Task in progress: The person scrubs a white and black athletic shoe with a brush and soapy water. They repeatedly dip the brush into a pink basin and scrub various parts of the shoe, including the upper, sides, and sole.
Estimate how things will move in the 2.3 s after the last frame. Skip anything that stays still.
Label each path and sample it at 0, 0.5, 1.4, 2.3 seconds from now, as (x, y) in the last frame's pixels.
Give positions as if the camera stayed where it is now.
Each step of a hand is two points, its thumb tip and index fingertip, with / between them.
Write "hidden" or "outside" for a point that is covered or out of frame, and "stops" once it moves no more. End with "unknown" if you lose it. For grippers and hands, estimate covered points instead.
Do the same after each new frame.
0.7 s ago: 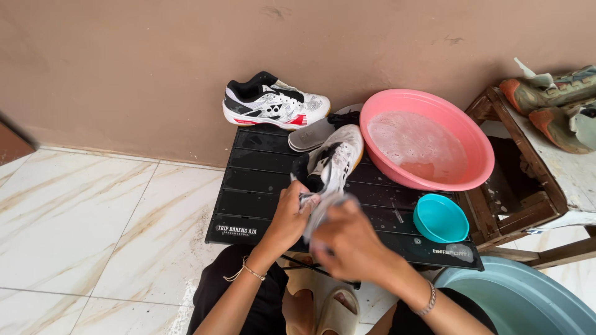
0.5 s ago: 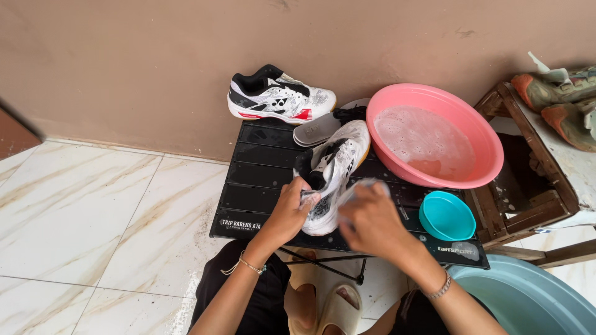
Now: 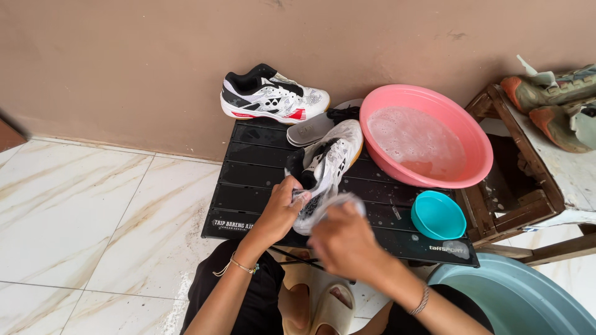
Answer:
white and black athletic shoe: (328, 173) (328, 173) (323, 171) (320, 192)
small scrub brush: (336, 207) (327, 224) (328, 204) (305, 232)
left hand: (307, 194)/(301, 198) (303, 191)/(299, 196) (314, 180)/(298, 193) (297, 182)/(281, 201)
right hand: (314, 234)/(323, 243) (306, 265)/(315, 265) (315, 205)/(319, 201) (289, 235)/(294, 236)

